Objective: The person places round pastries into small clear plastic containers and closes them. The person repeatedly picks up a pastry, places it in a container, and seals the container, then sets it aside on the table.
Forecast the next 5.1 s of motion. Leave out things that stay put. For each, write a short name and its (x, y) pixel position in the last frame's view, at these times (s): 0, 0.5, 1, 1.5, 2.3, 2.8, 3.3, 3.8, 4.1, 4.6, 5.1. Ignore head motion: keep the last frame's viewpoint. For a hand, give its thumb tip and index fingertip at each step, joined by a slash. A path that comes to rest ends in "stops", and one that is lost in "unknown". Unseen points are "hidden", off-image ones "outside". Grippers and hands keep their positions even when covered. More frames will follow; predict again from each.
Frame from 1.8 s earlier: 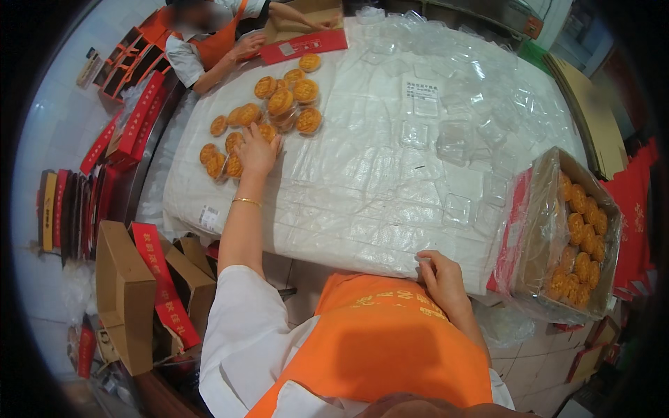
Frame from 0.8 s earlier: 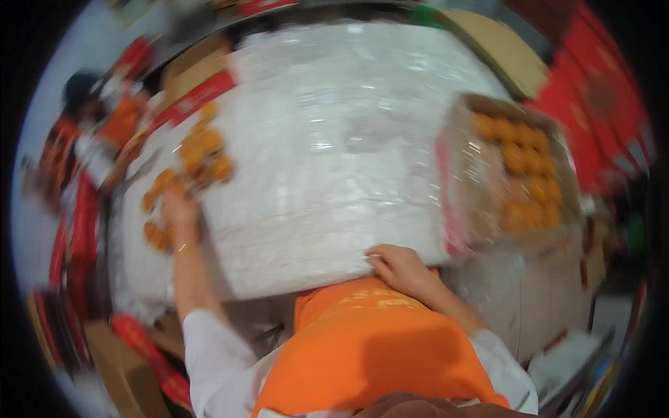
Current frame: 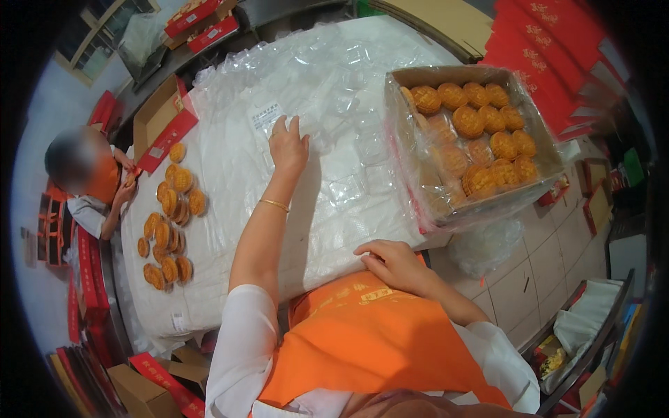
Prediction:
clear plastic container: (293, 144) (274, 170) (301, 214) (321, 220) (328, 228) (329, 231) (285, 220) (236, 188) stops
clear plastic container: (293, 144) (275, 168) (290, 216) (305, 222) (318, 228) (320, 229) (342, 213) (324, 220) (320, 220) (305, 217) (324, 226)
left hand: (305, 137)/(295, 120) (284, 155)/(280, 156) (283, 198)/(282, 204) (311, 225)/(290, 201) (336, 246)/(300, 205) (334, 250)/(303, 210) (311, 233)/(283, 202) (325, 217)/(308, 188) (316, 219)/(310, 191) (288, 210)/(298, 190) (292, 208)/(331, 197)
right hand: (365, 260)/(359, 253) (361, 235)/(356, 219) (313, 228)/(306, 219) (313, 222)/(308, 222) (326, 226)/(328, 233) (330, 228)/(329, 237) (352, 202)/(349, 208) (337, 223)/(334, 230) (333, 227)/(330, 235) (426, 176)/(424, 168) (482, 185)/(479, 154)

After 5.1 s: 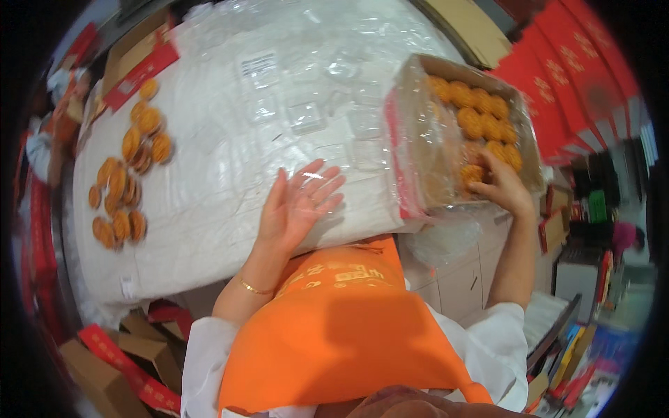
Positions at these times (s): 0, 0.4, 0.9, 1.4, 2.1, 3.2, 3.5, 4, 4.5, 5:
round golden pastry: (473, 177) (392, 187) (310, 211) (319, 212) (324, 203) (322, 199) (327, 204) (481, 153) (467, 170) (467, 170)
clear plastic container: (310, 193) (317, 200) (308, 211) (318, 213) (323, 205) (314, 200) (316, 206) (321, 219) (333, 222) (319, 227)
left hand: (279, 168)/(321, 163) (291, 170)/(332, 168) (283, 185)/(326, 174) (306, 208)/(331, 181) (320, 199)/(326, 184) (321, 206)/(311, 165) (323, 214)/(311, 170) (274, 197)/(327, 174) (295, 199)/(330, 177) (288, 204)/(318, 187)
right hand: (472, 183)/(475, 154) (403, 192)/(417, 160) (323, 215)/(322, 192) (327, 211)/(330, 180) (329, 194)/(332, 177) (320, 226)/(323, 178) (329, 235)/(329, 184) (470, 161)/(493, 136) (354, 245)/(358, 232) (326, 251)/(324, 241)

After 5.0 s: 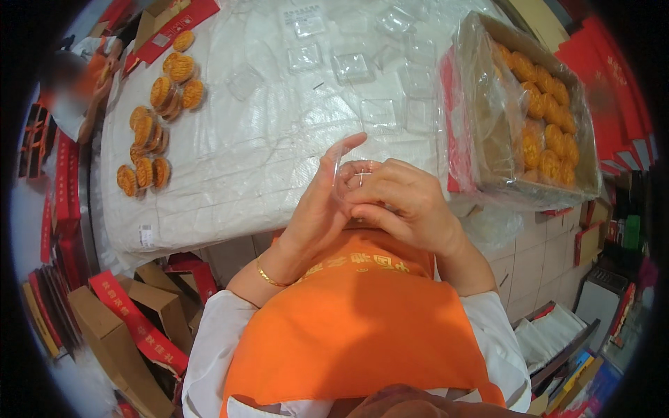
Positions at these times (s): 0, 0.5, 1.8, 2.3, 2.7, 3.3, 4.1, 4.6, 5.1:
round golden pastry: (530, 148) (530, 148) (530, 148) (530, 148) (530, 148) (530, 148) (530, 148) (536, 138) (541, 129)
clear plastic container: (355, 183) (357, 179) (360, 181) (361, 181) (356, 176) (352, 177) (345, 172) (382, 193) (295, 161)
left hand: (322, 151)/(361, 139) (331, 153)/(369, 146) (334, 158)/(371, 154) (346, 168)/(362, 146) (358, 185)/(349, 138) (348, 171)/(337, 133) (347, 178)/(345, 159) (328, 152)/(359, 147) (325, 165)/(306, 142)
right hand: (360, 212)/(360, 200) (360, 215)/(359, 202) (362, 217)/(357, 204) (359, 217)/(362, 197) (365, 200)/(363, 192) (380, 182)/(374, 187) (379, 180)/(376, 178) (495, 157)/(506, 136) (531, 142)/(545, 110)

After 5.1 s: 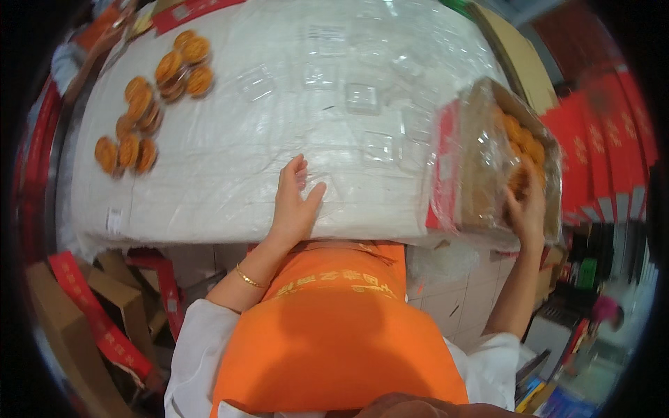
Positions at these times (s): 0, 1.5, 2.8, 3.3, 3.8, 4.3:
round golden pastry: (517, 182) hidden (169, 126) stops
round golden pastry: (514, 155) (514, 155) (514, 155) (503, 154) (511, 154) (372, 163)
clear plastic container: (256, 84) (256, 84) (273, 84) (377, 163) (371, 177) (366, 167)
clear plastic container: (310, 180) hidden (169, 128) stops
left hand: (321, 185)/(305, 159) (344, 200)/(326, 150) (283, 97)/(274, 71) (355, 118)/(397, 137) (353, 137)/(394, 148) (361, 157)/(376, 150)
right hand: (505, 190)/(522, 165) (377, 176)/(362, 156) (464, 199)/(470, 187) (496, 166)/(511, 140) (485, 166)/(518, 134) (362, 192)/(370, 150)

